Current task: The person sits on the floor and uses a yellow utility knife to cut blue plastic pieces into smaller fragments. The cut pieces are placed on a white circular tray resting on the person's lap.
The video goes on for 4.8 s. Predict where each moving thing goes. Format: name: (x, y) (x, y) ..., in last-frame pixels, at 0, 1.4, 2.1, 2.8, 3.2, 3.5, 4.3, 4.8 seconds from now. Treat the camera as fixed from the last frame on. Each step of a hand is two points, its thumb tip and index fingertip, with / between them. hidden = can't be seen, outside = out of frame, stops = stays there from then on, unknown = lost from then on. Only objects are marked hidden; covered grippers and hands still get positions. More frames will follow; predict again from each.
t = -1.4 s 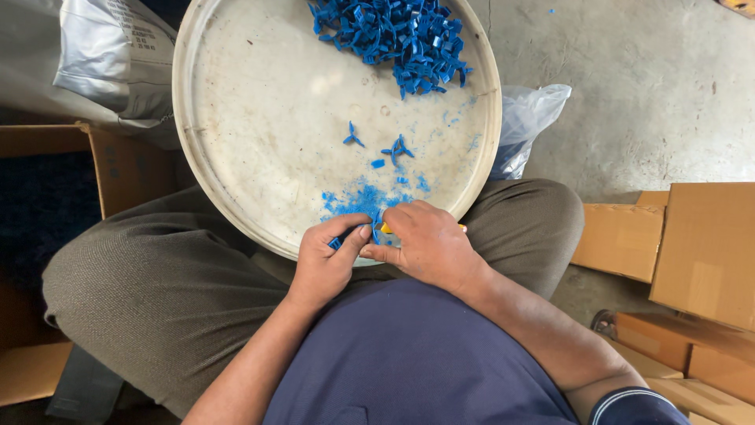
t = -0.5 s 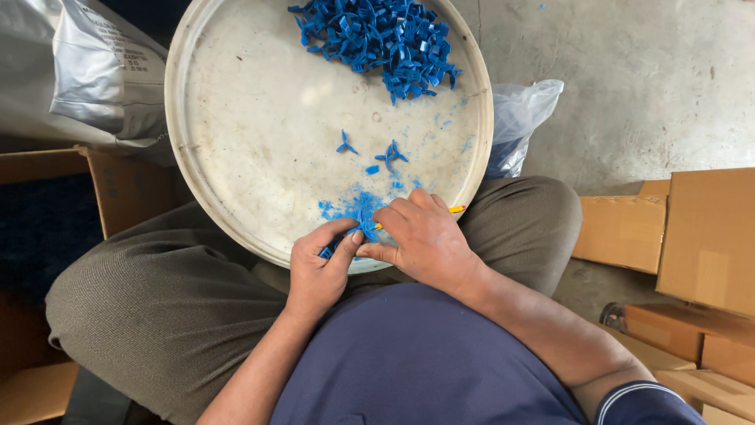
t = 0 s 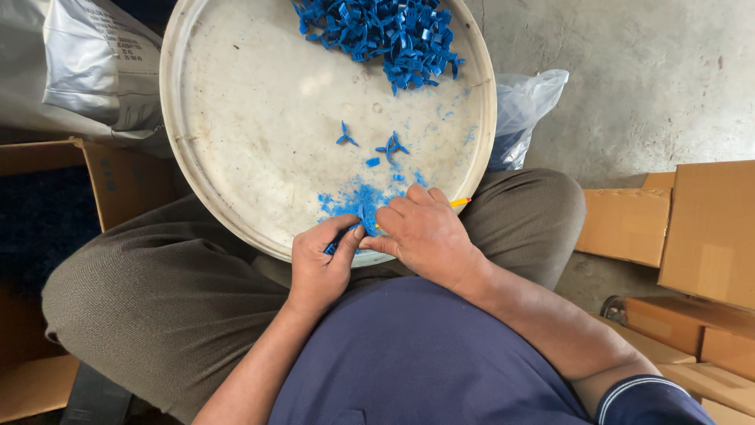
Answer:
yellow utility knife: (422, 216) (408, 217) (402, 186) (370, 140) (415, 203) (403, 215) (389, 235) (389, 238)
handful of blue plastic pieces: (333, 247) (344, 243) (338, 228) (336, 227) (333, 234) (342, 246) (340, 250) (340, 253)
blue three-pronged plastic piece: (346, 137) (346, 137) (346, 137) (355, 142) (380, 214) (371, 227) (378, 241) (380, 244)
left hand: (360, 229)/(359, 222) (367, 231)/(376, 227) (366, 221)/(361, 225) (370, 219)/(367, 225) (364, 224)/(367, 224) (370, 233)/(373, 220) (367, 239)/(374, 247) (370, 244)/(377, 250)
right hand: (367, 249)/(389, 229) (383, 221)/(385, 217) (379, 195)/(376, 180) (366, 146)/(354, 136) (392, 212)/(390, 204) (378, 228)/(382, 222) (366, 259)/(399, 236) (364, 264)/(399, 240)

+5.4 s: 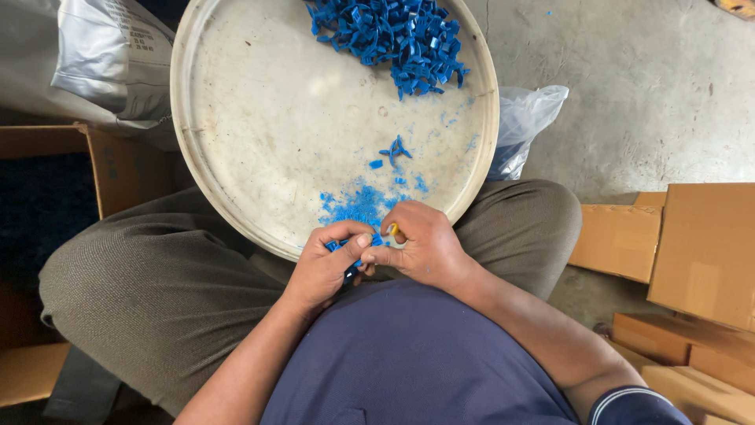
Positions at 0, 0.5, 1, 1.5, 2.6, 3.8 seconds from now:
yellow utility knife: (394, 231) (409, 217) (386, 225) (389, 235) (421, 218) (428, 218)
blue three-pronged plastic piece: (376, 240) (369, 228) (370, 230) (375, 233) (370, 227) (369, 225)
left hand: (367, 236)/(376, 242) (356, 229)/(367, 222) (362, 230)/(366, 223) (365, 232)/(369, 225) (362, 231)/(363, 224) (358, 230)/(361, 224)
right hand: (366, 258)/(390, 235) (384, 225)/(384, 224) (359, 257)/(387, 224) (363, 256)/(396, 239) stops

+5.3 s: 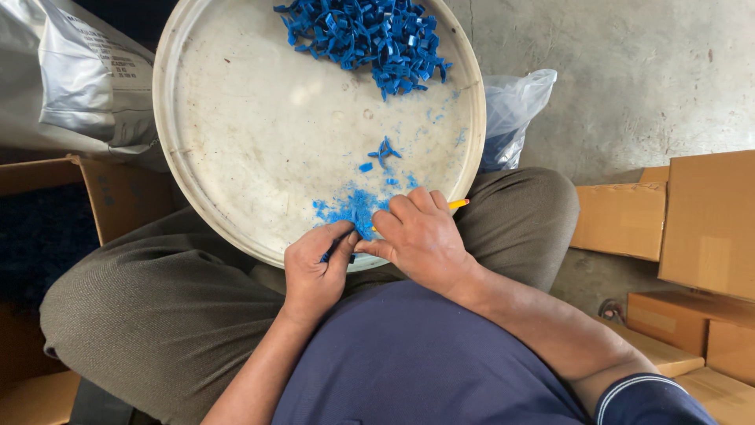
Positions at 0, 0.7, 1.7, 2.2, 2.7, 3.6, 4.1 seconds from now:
yellow utility knife: (419, 216) (419, 217) (388, 230) (387, 243) (390, 247) (413, 183) (414, 153)
handful of blue plastic pieces: (327, 256) (325, 254) (342, 261) (344, 267) (345, 269) (332, 256) (335, 249)
blue three-pronged plastic piece: (361, 229) (362, 228) (375, 243) (380, 254) (381, 253) (332, 220) hidden
left hand: (354, 235)/(353, 227) (351, 234)/(352, 228) (365, 245)/(374, 245) (370, 254)/(378, 260) (370, 254)/(378, 260) (333, 235)/(341, 214) (345, 226)/(349, 231)
right hand: (363, 252)/(384, 230) (364, 253)/(387, 237) (369, 267)/(378, 231) (366, 279)/(393, 246) (368, 278)/(397, 248) (393, 184)/(397, 179) (387, 165)/(377, 163)

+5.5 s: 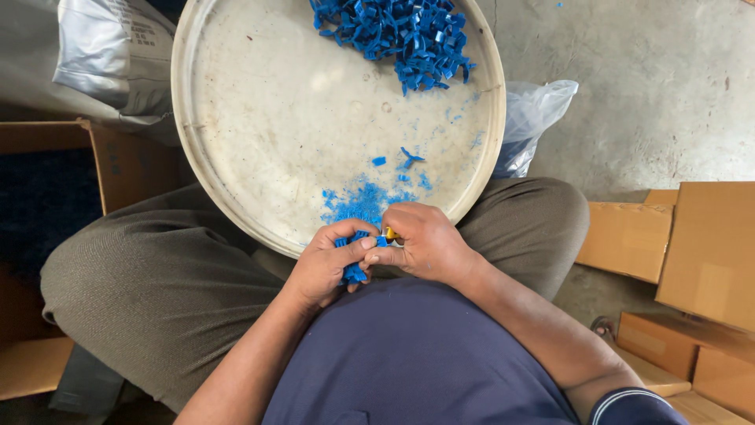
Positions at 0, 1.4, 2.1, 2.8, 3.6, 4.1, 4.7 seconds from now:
yellow utility knife: (390, 234) (405, 217) (398, 227) (396, 231) (395, 240) (397, 241) (409, 209)
handful of blue plastic pieces: (349, 256) (343, 238) (351, 246) (350, 251) (351, 258) (349, 250) (345, 244)
blue three-pronged plastic piece: (381, 241) (366, 214) (384, 237) (385, 242) (385, 247) (377, 236) (373, 220)
left hand: (371, 238)/(377, 240) (366, 224)/(371, 216) (374, 239)/(379, 238) (375, 243)/(381, 245) (374, 247)/(382, 249) (371, 237)/(376, 240) (363, 228)/(368, 225)
right hand: (366, 264)/(399, 235) (383, 228)/(387, 235) (377, 258)/(396, 223) (375, 267)/(401, 233) (369, 267)/(404, 244) (367, 258)/(398, 241) (383, 217)/(387, 206)

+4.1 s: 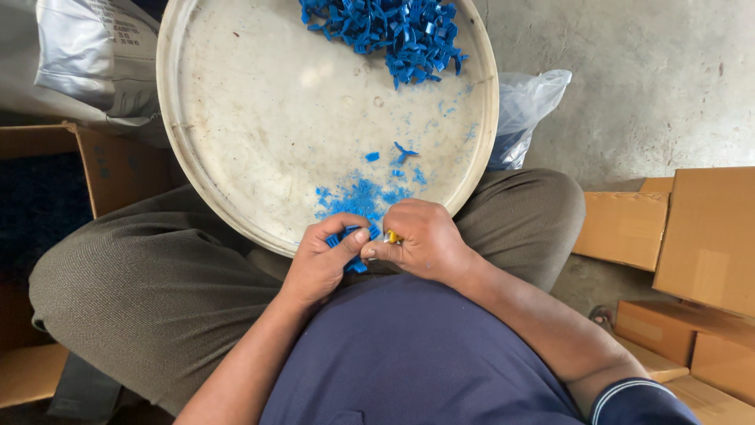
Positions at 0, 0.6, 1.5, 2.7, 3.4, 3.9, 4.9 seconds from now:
yellow utility knife: (393, 237) (404, 204) (384, 231) (415, 212) (421, 212) (393, 233) (409, 149)
handful of blue plastic pieces: (344, 248) (341, 241) (337, 238) (330, 235) (324, 232) (338, 240) (330, 228)
blue three-pronged plastic piece: (373, 233) (368, 217) (369, 227) (356, 215) (353, 211) (359, 223) hidden
left hand: (367, 234)/(371, 237) (358, 224)/(363, 222) (356, 230)/(360, 221) (350, 222)/(349, 219) (347, 218)/(346, 212) (358, 225)/(364, 218) (344, 210)/(344, 205)
right hand: (363, 255)/(394, 237) (378, 213)/(381, 202) (360, 253)/(387, 230) (360, 244)/(378, 222) (362, 243)/(390, 228) (362, 239)/(370, 224) (390, 148)/(396, 142)

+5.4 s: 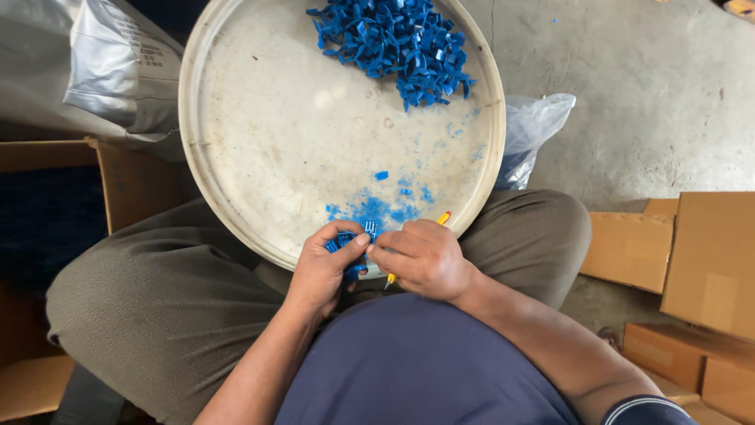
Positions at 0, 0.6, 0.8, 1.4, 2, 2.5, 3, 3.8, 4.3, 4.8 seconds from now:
yellow utility knife: (416, 249) (415, 242) (400, 241) (399, 252) (391, 250) (392, 252) (407, 241) (422, 229) (411, 230) (396, 244)
blue three-pronged plastic piece: (370, 230) (376, 241) (382, 251) (385, 250) (386, 257) (386, 256) (380, 246) (383, 240) (379, 237) (383, 247)
left hand: (365, 237)/(365, 234) (368, 245)/(368, 246) (372, 255)/(372, 256) (372, 259)/(372, 257) (370, 264)/(369, 262) (371, 264)/(369, 262) (370, 253)/(364, 251) (367, 244)/(371, 237) (370, 250)/(368, 243) (374, 254)/(373, 246)
right hand: (385, 260)/(369, 250) (381, 273)/(386, 232) (380, 271)/(389, 232) (374, 273)/(405, 251) (368, 278)/(396, 253) (368, 277)/(396, 256) (376, 261)/(388, 243) (399, 226)/(391, 227) (391, 260)/(388, 223) (373, 277)/(398, 245)

